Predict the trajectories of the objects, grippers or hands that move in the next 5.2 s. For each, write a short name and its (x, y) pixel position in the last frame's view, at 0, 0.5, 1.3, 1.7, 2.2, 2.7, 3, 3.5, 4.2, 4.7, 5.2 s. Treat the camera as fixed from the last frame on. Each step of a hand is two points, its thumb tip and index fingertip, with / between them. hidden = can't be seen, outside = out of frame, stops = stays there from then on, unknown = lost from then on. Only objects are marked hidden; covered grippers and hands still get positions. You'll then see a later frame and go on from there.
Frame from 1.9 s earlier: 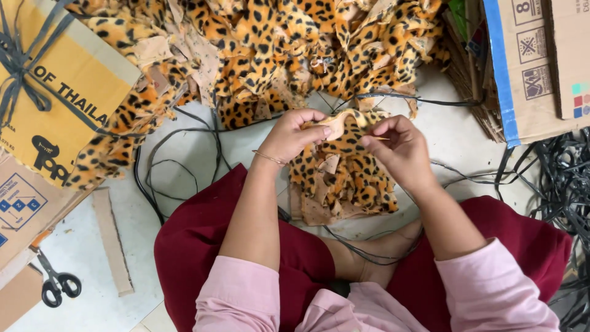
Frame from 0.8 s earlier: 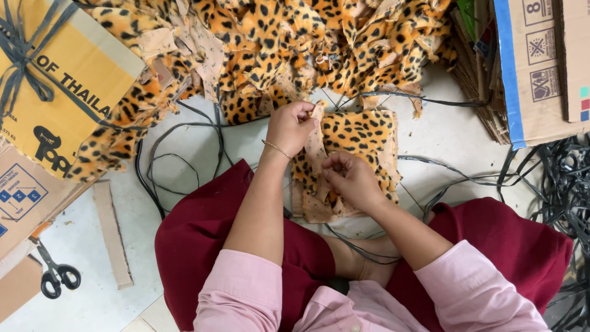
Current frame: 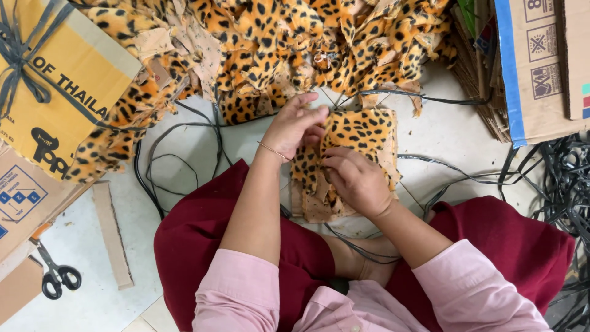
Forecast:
long leopard-print fabric strip: hidden hidden hidden hidden hidden (335, 68) (322, 110) (360, 138) (375, 144) (358, 147) (361, 151)
left hand: (327, 108)/(316, 96) (341, 124)/(326, 158) (324, 124)/(320, 113) (329, 135)/(321, 127) (324, 110)/(326, 100) (317, 90)/(322, 98) (341, 116)/(339, 108) (325, 112)/(320, 106) (311, 150)/(309, 136) (292, 149)/(298, 138) (315, 146)/(314, 145)
right hand: (333, 161)/(326, 160) (339, 154)/(330, 151) (317, 180)/(315, 177) (316, 178)/(314, 175) (338, 123)/(333, 115) (344, 114)/(337, 86) (330, 182)/(320, 171) (399, 159)/(412, 129) (425, 140)/(425, 117) (406, 142)/(405, 121) (390, 149)/(399, 129)

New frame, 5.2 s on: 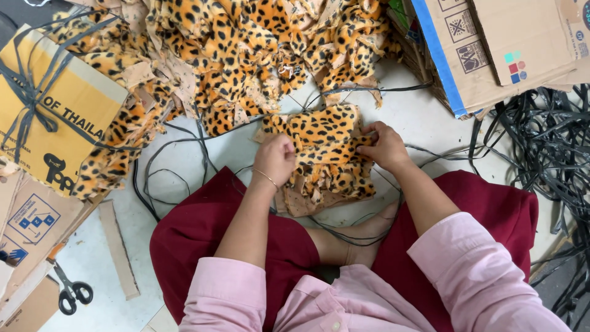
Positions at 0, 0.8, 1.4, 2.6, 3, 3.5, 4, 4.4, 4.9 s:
wide leopard-print fabric scrap: hidden hidden (336, 82) (343, 126) (365, 166) (400, 133) (332, 143) (344, 142) (404, 99)
left hand: (290, 155)/(289, 153) (313, 163)/(310, 155) (319, 148)/(317, 143) (343, 161)/(348, 145) (355, 212)/(364, 205) (362, 172)/(360, 178) (327, 130)/(334, 129) (335, 131)/(340, 128) (341, 142)/(338, 124)
right hand: (359, 151)/(365, 134) (363, 149)/(370, 138) (352, 99)/(358, 74) (365, 129)/(350, 147) (362, 135)/(361, 131) (412, 118)/(392, 96) (354, 185)/(342, 169) (352, 160)/(343, 149) (414, 108)/(410, 95)

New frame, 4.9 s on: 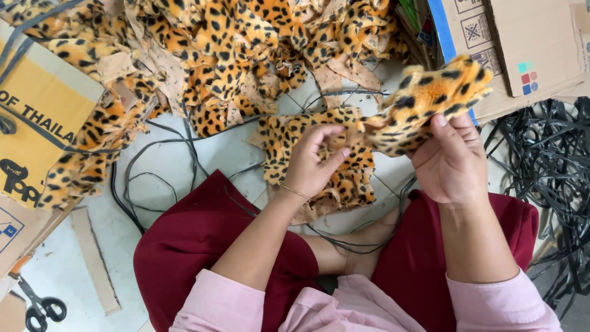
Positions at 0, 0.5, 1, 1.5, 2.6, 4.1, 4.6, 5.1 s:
wide leopard-print fabric scrap: (422, 106) (409, 122) (369, 146) (378, 138) (324, 181) (318, 175) (316, 177) (313, 182)
left hand: (346, 151)/(343, 130) (355, 185)/(372, 145) (361, 179)/(357, 161) (362, 176)/(340, 157) (307, 179)/(296, 162) (306, 187)/(285, 162) (283, 182)/(272, 159) (300, 194)/(295, 177)
right hand: (439, 122)/(437, 107) (434, 121)/(424, 106) (386, 128)/(381, 128) (394, 134)/(388, 117) (351, 183)/(352, 163) (339, 175)/(345, 143) (347, 178)/(354, 150) (336, 192)/(328, 168)

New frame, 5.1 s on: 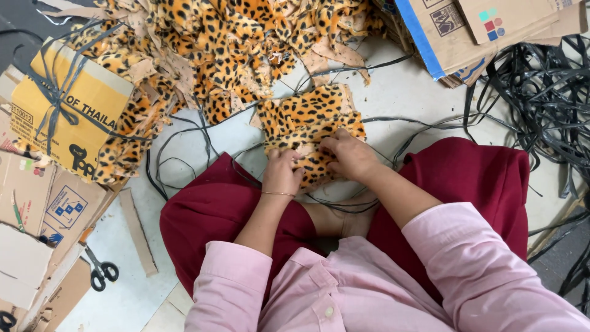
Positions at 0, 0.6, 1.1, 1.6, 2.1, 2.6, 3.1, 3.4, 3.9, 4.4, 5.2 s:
wide leopard-print fabric scrap: (315, 162) (314, 166) (308, 164) (308, 169) (303, 171) (304, 172) (300, 168) (307, 172) (316, 174) stops
left hand: (304, 173)/(298, 158) (292, 182)/(287, 169) (278, 172)/(276, 158) (294, 170)/(280, 170) (280, 175)/(275, 173) (288, 182)/(282, 185) (282, 178)/(278, 169) (295, 166)/(296, 160) (311, 170)/(308, 165) (290, 132)/(283, 124) (312, 136)/(306, 123)
right hand: (332, 167)/(324, 147) (341, 161)/(334, 148) (334, 162)/(329, 145) (319, 163)/(316, 151) (320, 164)/(316, 153) (320, 166)/(314, 152) (320, 166)/(314, 151) (322, 163)/(316, 153) (325, 168)/(319, 152) (353, 126)/(356, 109) (311, 114)/(316, 110)

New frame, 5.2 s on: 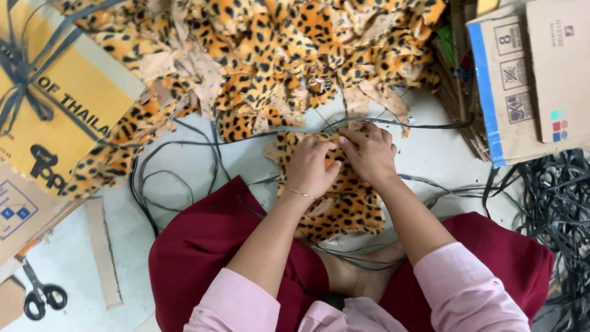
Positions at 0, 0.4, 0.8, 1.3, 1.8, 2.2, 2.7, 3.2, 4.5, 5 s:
leopard-print fabric strip with tan backing: (356, 101) (372, 108) (357, 151) (346, 144) (336, 128) (337, 134) (318, 113) (342, 90) (402, 170) (387, 177)
black plastic string: (392, 123) (389, 99) (409, 143) (367, 133) (390, 67) (411, 73) stops
left hand: (338, 164)/(333, 148) (351, 156)/(344, 148) (371, 167)/(368, 155) (355, 160)/(357, 152) (334, 146)/(343, 147) (332, 141)/(338, 147) (301, 127)/(316, 122) (296, 119)/(310, 108) (393, 197)/(391, 196) (371, 198)/(372, 200)
right hand: (342, 139)/(343, 133) (368, 128)/(374, 131) (352, 211)/(359, 211) (356, 132)/(382, 100) (388, 77)/(399, 39) (357, 142)/(340, 123) (362, 134)/(382, 135) (399, 65)/(390, 58) (408, 165)/(425, 123) (400, 159)/(416, 124)

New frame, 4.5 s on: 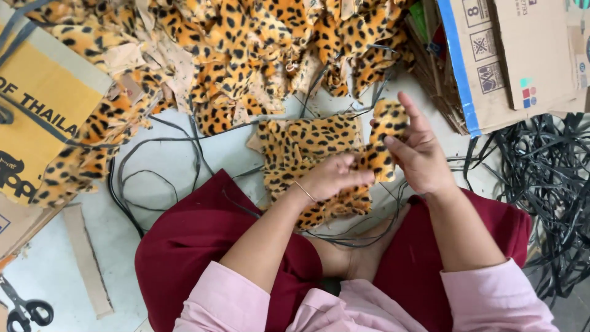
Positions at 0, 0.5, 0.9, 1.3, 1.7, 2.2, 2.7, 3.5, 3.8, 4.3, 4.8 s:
leopard-print fabric strip with tan backing: (382, 148) (366, 156) (357, 162) (359, 162) (354, 164) (352, 164) (351, 166) (346, 166) hidden hidden hidden
short leopard-print fabric scrap: hidden hidden hidden hidden hidden hidden hidden hidden hidden (268, 101) (265, 84)
left hand: (374, 176)/(372, 175) (353, 178)/(353, 180) (353, 190)/(345, 192) (352, 194)/(354, 194) (345, 191)/(336, 187) (339, 194)/(329, 203) (342, 200)/(328, 208) (339, 194)/(338, 186) (321, 153)/(317, 152) (267, 118)/(250, 119) (237, 110)/(275, 95)
right hand: (387, 142)/(402, 97) (380, 137)/(393, 99) (364, 144)/(371, 108) (363, 135)/(371, 99) (371, 139)/(371, 99) (364, 139)/(367, 104) (357, 138)/(353, 126) (351, 137)/(341, 129) (323, 111)/(304, 100) (270, 121)/(271, 111) (290, 71)/(286, 66)

